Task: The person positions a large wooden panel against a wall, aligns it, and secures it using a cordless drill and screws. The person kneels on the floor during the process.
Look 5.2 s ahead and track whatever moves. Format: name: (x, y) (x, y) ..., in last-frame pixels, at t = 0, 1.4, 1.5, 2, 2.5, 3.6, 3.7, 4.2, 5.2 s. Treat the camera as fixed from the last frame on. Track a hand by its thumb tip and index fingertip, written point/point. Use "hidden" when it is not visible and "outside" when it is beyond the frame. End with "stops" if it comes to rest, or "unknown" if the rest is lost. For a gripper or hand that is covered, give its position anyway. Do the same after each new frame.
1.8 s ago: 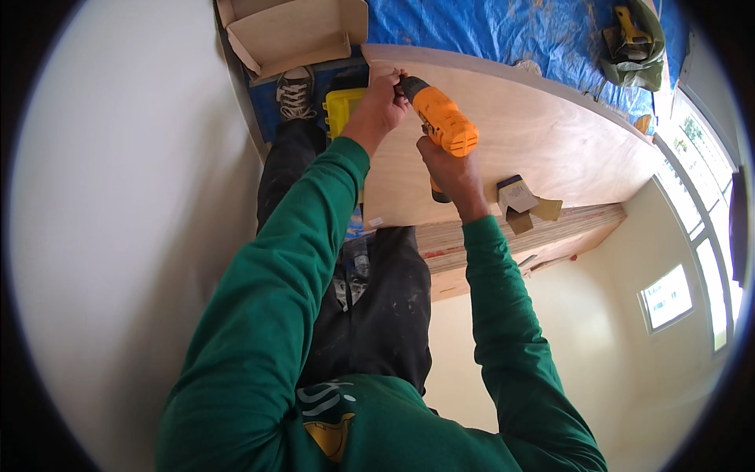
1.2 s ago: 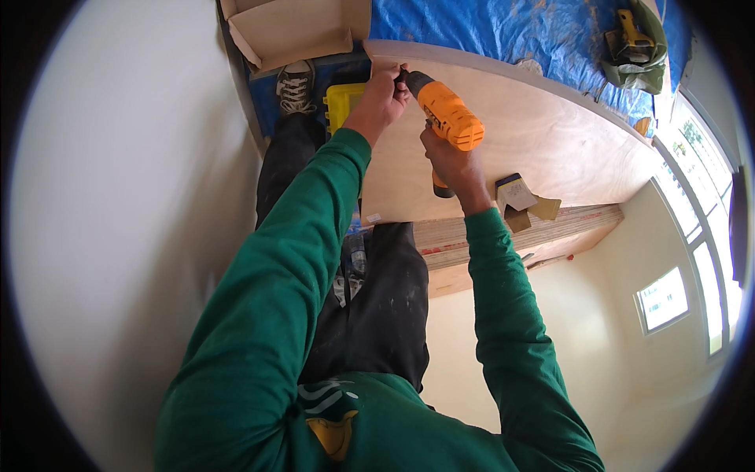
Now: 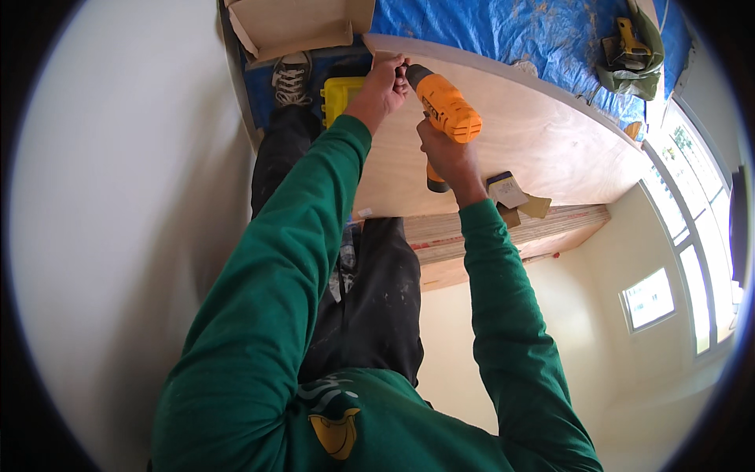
orange cordless drill: (446, 106) (451, 96) (450, 97) (450, 99) (443, 99) (419, 124) (417, 136) (447, 288) (403, 335)
left hand: (401, 56)/(405, 62) (386, 60)/(369, 47) (386, 64)/(365, 45) (389, 66)/(372, 59) (390, 70)/(373, 64) (366, 83)/(346, 83) (358, 85)/(338, 86) (245, 140)/(249, 148) outside
right hand: (424, 125)/(424, 119) (432, 119)/(433, 107) (431, 119)/(432, 108) (432, 120)/(436, 110) (430, 119)/(436, 105) (442, 120)/(444, 111) (441, 128)/(442, 120) (443, 307)/(449, 288) (396, 332)/(405, 324)

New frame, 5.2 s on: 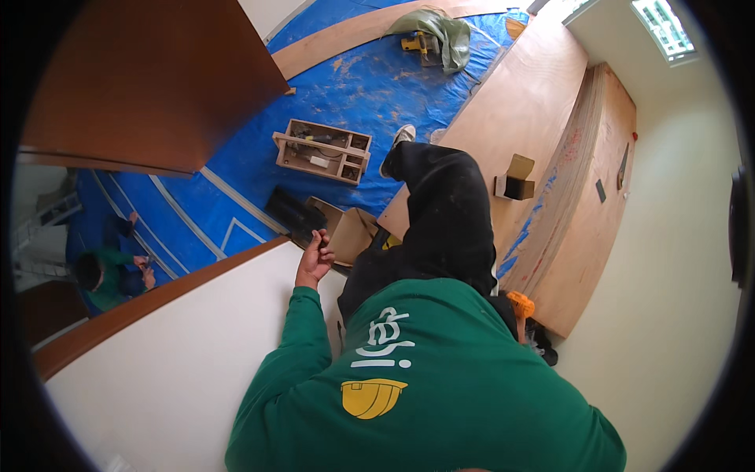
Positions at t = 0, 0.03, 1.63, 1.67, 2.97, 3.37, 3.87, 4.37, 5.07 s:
orange cordless drill: (519, 306) (515, 299) (439, 183) (438, 180) (437, 94) (425, 102) (437, 129) (405, 148) (415, 150)
right hand: (511, 307)/(514, 299) (506, 303)/(509, 295) (428, 170)/(426, 173) (427, 165)/(425, 168) (438, 79)/(436, 83) (426, 89)/(428, 94) (439, 121)/(439, 129) (409, 145)/(409, 152) (418, 139)/(418, 147)

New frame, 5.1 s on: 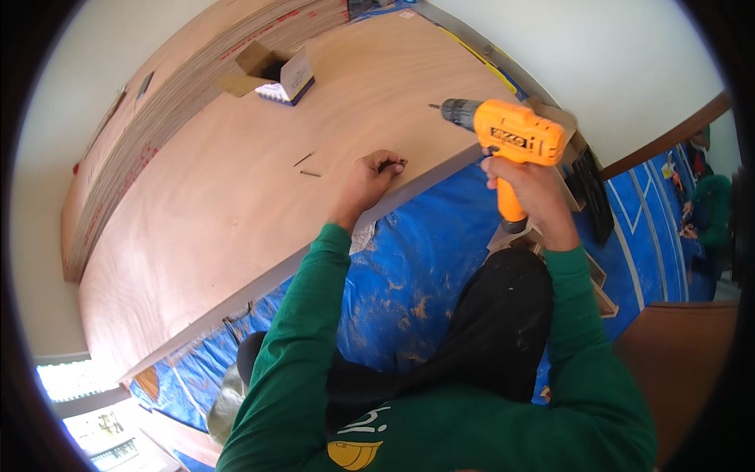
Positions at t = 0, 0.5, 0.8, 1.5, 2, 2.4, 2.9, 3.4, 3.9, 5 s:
orange cordless drill: (513, 131) (514, 137) (518, 147) (487, 136) (467, 122) (562, 111) (495, 95) (475, 102) (450, 123) (424, 126)
right hand: (488, 164)/(487, 151) (487, 168)/(484, 154) (491, 180)/(486, 166) (483, 177)/(482, 170) (476, 159)/(477, 156) (518, 91)/(509, 85) (500, 144)/(493, 134) (483, 147)/(480, 140) (462, 165)/(460, 157) (449, 165)/(455, 161)

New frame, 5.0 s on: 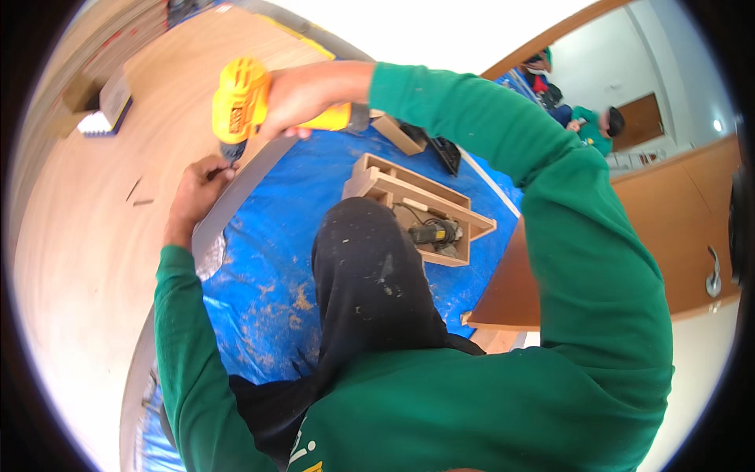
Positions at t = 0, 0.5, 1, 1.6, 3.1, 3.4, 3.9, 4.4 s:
orange cordless drill: (241, 106) (251, 96) (248, 109) (255, 113) (282, 100) (292, 103) (296, 108) (300, 105)
black screw: (231, 168) (236, 159) (241, 151) (244, 154) (232, 171) (234, 171) (233, 174) (240, 173)
left hand: (229, 172)/(232, 169) (234, 169)/(235, 166) (234, 164)/(240, 158) (239, 164)/(243, 158) (161, 309)/(158, 274) stops
right hand: (274, 138)/(279, 133) (274, 135)/(278, 131) (274, 126)/(281, 120) (274, 132)/(278, 125) (290, 135)/(296, 134) (306, 130)/(289, 127) (312, 129)/(283, 132) (318, 124)/(285, 125)

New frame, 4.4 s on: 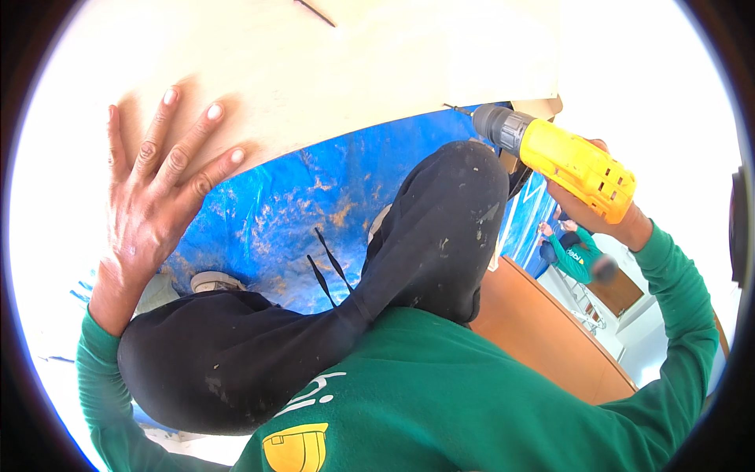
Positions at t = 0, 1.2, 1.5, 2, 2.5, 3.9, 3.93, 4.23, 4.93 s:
orange cordless drill: (569, 163) (572, 116) (590, 200) (591, 221) (582, 216) (570, 271) (576, 275) (604, 275) (568, 296)
black screw: (315, 12) (315, 12) (315, 12) (285, 0) (70, 299) (107, 228) (102, 224) (103, 216) (101, 224)
left hand: (190, 172)/(243, 146) (205, 170)/(238, 136) (217, 141)/(239, 99) outside (66, 296)/(58, 276) (99, 223)/(101, 209) (97, 219)/(100, 206) (102, 213)/(102, 198) (110, 224)/(109, 210)
right hand: (554, 184)/(544, 156) (553, 122)/(552, 89) (548, 182)/(561, 158) (553, 210)/(568, 189) (539, 215)/(551, 179) (510, 275)/(527, 243) (518, 275)/(534, 246) (558, 264)/(580, 234) (497, 298)/(512, 263)

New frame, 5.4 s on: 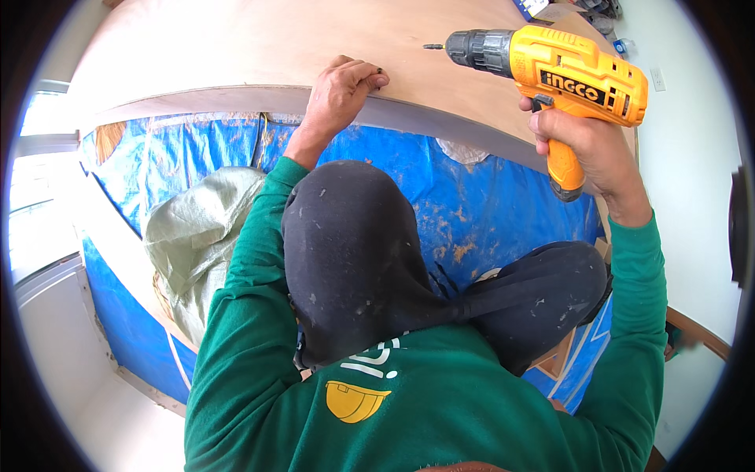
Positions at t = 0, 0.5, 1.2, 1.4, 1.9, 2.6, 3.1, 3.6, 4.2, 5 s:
orange cordless drill: (564, 73) (534, 62) (502, 25) (490, 25) (458, 26) (423, 46) (417, 50) (503, 45) (468, 84) (480, 84)
left hand: (384, 78)/(380, 77) (385, 81)/(380, 79) (386, 83)/(380, 81) (386, 86)/(381, 81) (388, 90)/(381, 84) (385, 91)/(384, 85) (386, 91)/(386, 82) (269, 81)/(240, 96) (273, 78)/(280, 87) (312, 87)/(312, 55)
right hand: (536, 123)/(524, 95) (513, 112)/(502, 96) (499, 83)/(487, 71) (496, 81)/(489, 72) (474, 74)/(471, 69) (449, 67)/(457, 60) (448, 64)/(466, 66) (482, 76)/(483, 70) (488, 90)/(493, 73) (492, 89)/(494, 66)

